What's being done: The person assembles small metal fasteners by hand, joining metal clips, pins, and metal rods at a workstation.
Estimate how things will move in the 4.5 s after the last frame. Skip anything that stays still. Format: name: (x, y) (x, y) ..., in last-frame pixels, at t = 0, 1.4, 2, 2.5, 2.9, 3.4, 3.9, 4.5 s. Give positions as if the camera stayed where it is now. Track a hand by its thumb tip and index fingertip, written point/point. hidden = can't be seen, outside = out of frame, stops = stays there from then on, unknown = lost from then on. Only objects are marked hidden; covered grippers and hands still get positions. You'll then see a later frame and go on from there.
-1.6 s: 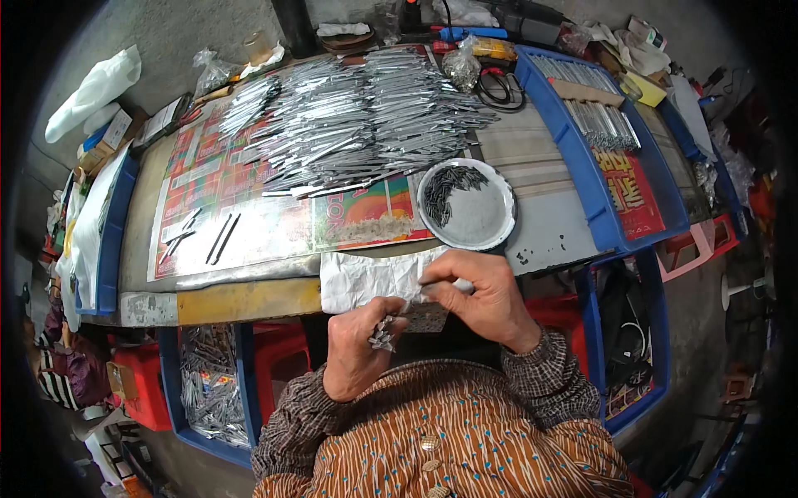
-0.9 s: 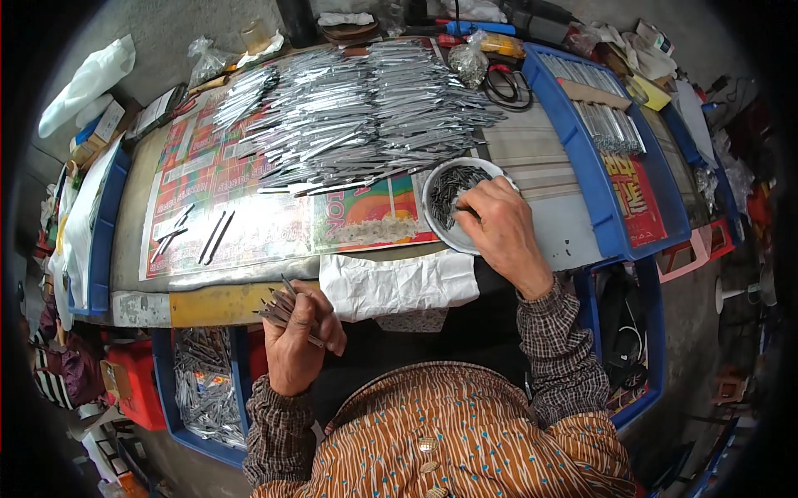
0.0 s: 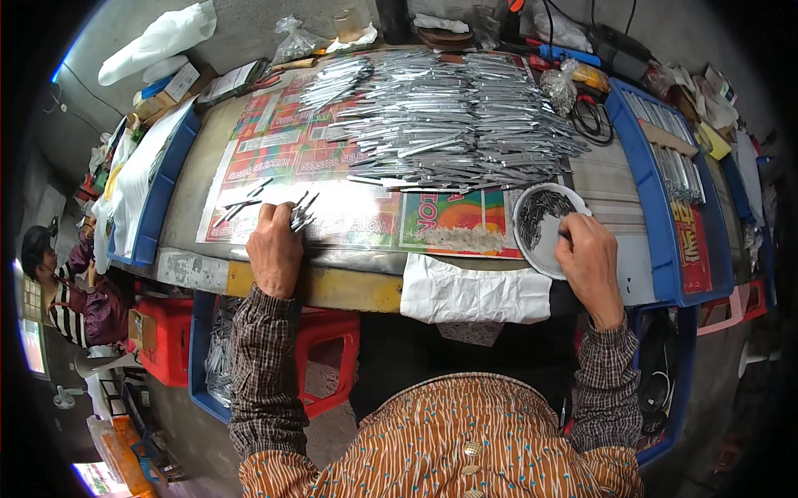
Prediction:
bundle of metal rods: (299, 217) (403, 321) (440, 352) (443, 347) (445, 346) (382, 312) (343, 296) (294, 223)
thin metal rod: (297, 207) (453, 313) (500, 336) (496, 330) (495, 329) hidden hidden hidden
left hand: (287, 227)/(289, 208) (439, 310)/(440, 302) (470, 340)/(472, 331) (468, 336)/(471, 325) (468, 335)/(470, 325) (404, 303)/(416, 320) (377, 287)/(386, 294) (287, 233)/(285, 211)
right hand: (566, 240)/(567, 233) (525, 295)/(525, 286) (508, 310)/(505, 303) (499, 310)/(496, 303) (500, 314)/(499, 307) (552, 245)/(550, 240) (547, 237)/(549, 240) (559, 249)/(564, 245)

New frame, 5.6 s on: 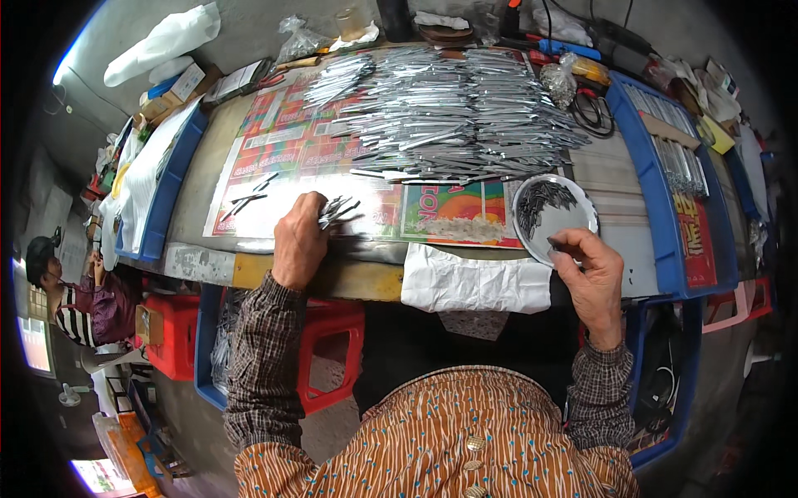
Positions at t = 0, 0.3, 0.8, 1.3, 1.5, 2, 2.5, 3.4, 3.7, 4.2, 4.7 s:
bundle of metal rods: (332, 212) (359, 257) (439, 320) (444, 321) (450, 326) (454, 320) (422, 221) (518, 86) (513, 83) hidden hidden
small dark metal pin: hidden hidden hidden hidden hidden hidden (533, 272) (522, 283) (521, 286) (523, 281) (531, 271)
left hand: (326, 222)/(324, 205) (381, 253)/(380, 241) (476, 326)/(466, 317) (479, 327)/(467, 319) (474, 318)/(463, 312) (467, 313)/(460, 306) (440, 226)/(430, 221) (543, 120)/(515, 88) (532, 106)/(511, 87) (491, 108)/(485, 103) (323, 216)/(323, 211)
right hand: (556, 255)/(557, 240) (544, 267)/(545, 260) (508, 294)/(503, 286) (506, 298)/(501, 292) (499, 296)/(496, 292) (499, 295)/(499, 289) (528, 275)/(533, 270) (519, 286)/(528, 277) (518, 291)/(526, 280) (522, 285)/(527, 276) (528, 277)/(532, 270)

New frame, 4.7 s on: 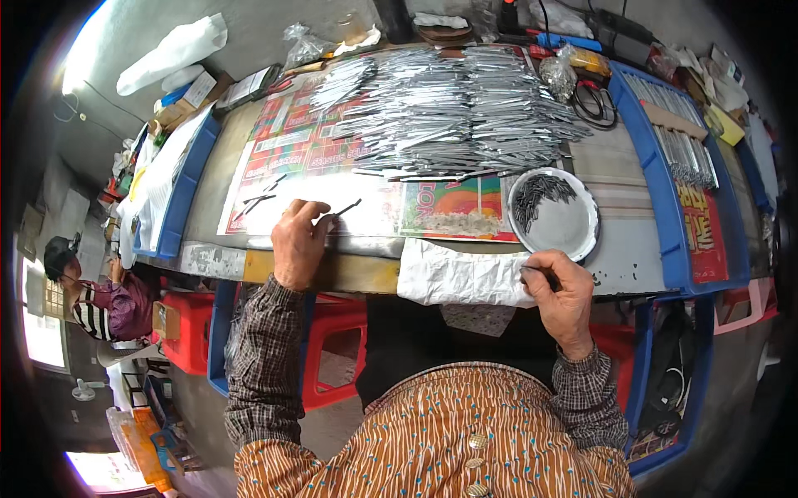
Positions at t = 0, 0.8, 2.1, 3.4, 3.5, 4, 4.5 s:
thin metal rod: (339, 212) (352, 209) (406, 264) (477, 308) (485, 307) (483, 312) hidden
small dark metal pin: (527, 266) (561, 224) hidden hidden hidden hidden hidden
left hand: (328, 215)/(327, 210) (342, 218)/(340, 215) (411, 270)/(414, 258) (469, 314)/(475, 304) (472, 315)/(478, 305) (471, 320)/(476, 306) (296, 221)/(296, 219)
right hand: (525, 273)/(529, 265) (564, 227)/(565, 221) (563, 232)/(568, 229) (501, 291)/(499, 285) (501, 293)/(499, 288) (504, 299)/(503, 295) (527, 276)/(524, 269)

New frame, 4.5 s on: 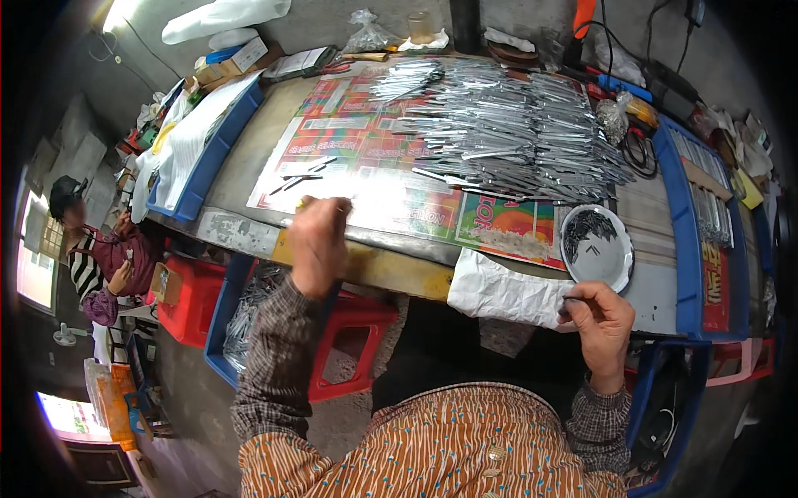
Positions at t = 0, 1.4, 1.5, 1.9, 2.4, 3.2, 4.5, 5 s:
thin metal rod: hidden (358, 185) (379, 199) (460, 252) (495, 308) (529, 331) (524, 327) hidden
small bunch of metal rods: hidden hidden hidden hidden (457, 304) (491, 327) hidden (347, 190)
left hand: (347, 208)/(346, 206) (348, 197)/(348, 185) (368, 208)/(372, 193) (444, 266)/(458, 262) (487, 302)/(501, 287) (524, 345)/(517, 335) (511, 331)/(512, 324) (340, 199)/(345, 192)
right hand: (569, 302)/(567, 296) (601, 252)/(601, 248) (601, 252)/(602, 250) (604, 257)/(607, 253) (595, 290)/(598, 281) (560, 317)/(557, 305) (548, 316)/(550, 311) (592, 290)/(595, 286)

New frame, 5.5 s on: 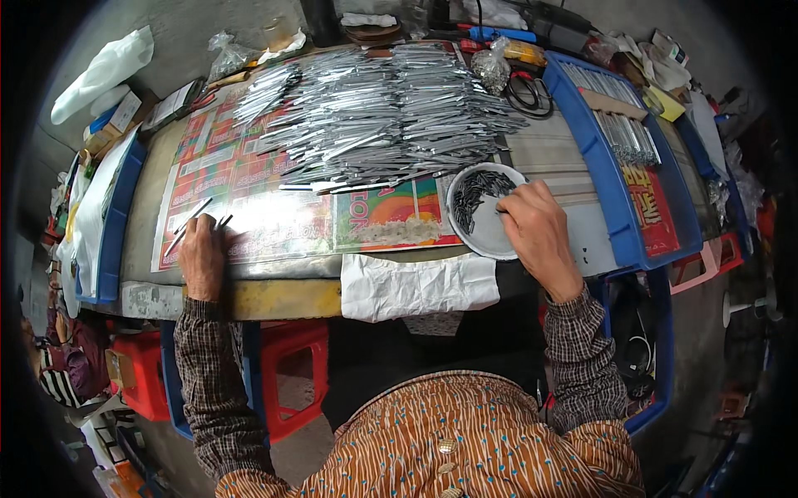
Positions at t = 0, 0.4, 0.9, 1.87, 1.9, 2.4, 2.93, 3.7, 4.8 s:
thin metal rod: (219, 224) (245, 230) (389, 305) (440, 321) (440, 321) (431, 318) hidden hidden hidden
thin metal rod: (173, 243) (173, 243) (173, 243) (173, 243) (173, 243) (173, 243) (173, 243) (185, 240) (313, 267)
small bunch of metal rods: (224, 222) (237, 243) (368, 318) (400, 336) (400, 336) (400, 332) (299, 288) (189, 234) (294, 289)
left hand: (213, 229)/(209, 223) (241, 241)/(238, 232) (393, 308)/(392, 297) (430, 330)/(422, 323) (430, 329)/(422, 322) (426, 325)/(420, 317) (291, 288)/(296, 274) (181, 242)/(176, 238) (301, 279)/(297, 270)
right hand: (512, 213)/(508, 208) (509, 212)/(511, 210) (489, 266)/(483, 246) (453, 299)/(447, 293) (452, 300)/(446, 293) (450, 295)/(445, 290) (465, 286)/(461, 277) (502, 223)/(502, 216) (496, 223)/(498, 219)

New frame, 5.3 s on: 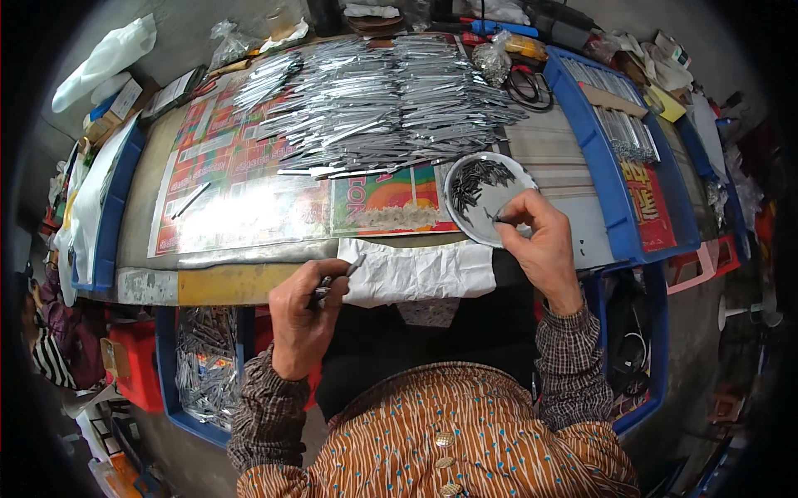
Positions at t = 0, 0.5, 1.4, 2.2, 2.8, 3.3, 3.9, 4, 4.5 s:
thin metal rod: (352, 268) (421, 299) (427, 302) hidden hidden hidden hidden hidden hidden
thin metal rod: (192, 200) (192, 200) (192, 200) (192, 200) (192, 200) (198, 197) (245, 198) (269, 205) (311, 269)
small bunch of metal rods: (320, 291) (389, 318) (399, 323) (338, 279) (186, 209) (181, 209) (210, 230) (220, 240) (269, 281)
left hand: (340, 279)/(340, 270) (413, 306)/(411, 299) (418, 310)/(418, 300) (326, 283)/(331, 267) (182, 210)/(178, 200) (186, 212)/(175, 204) (233, 221)/(239, 210) (247, 228)/(258, 221) (314, 273)/(320, 258)
right hand: (502, 225)/(505, 217) (460, 278)/(456, 268) (444, 284)/(439, 279) (454, 277)/(452, 271) (469, 257)/(467, 254) (502, 226)/(503, 220) (503, 218)/(502, 215) (502, 217)/(504, 214) (511, 224)/(512, 217)

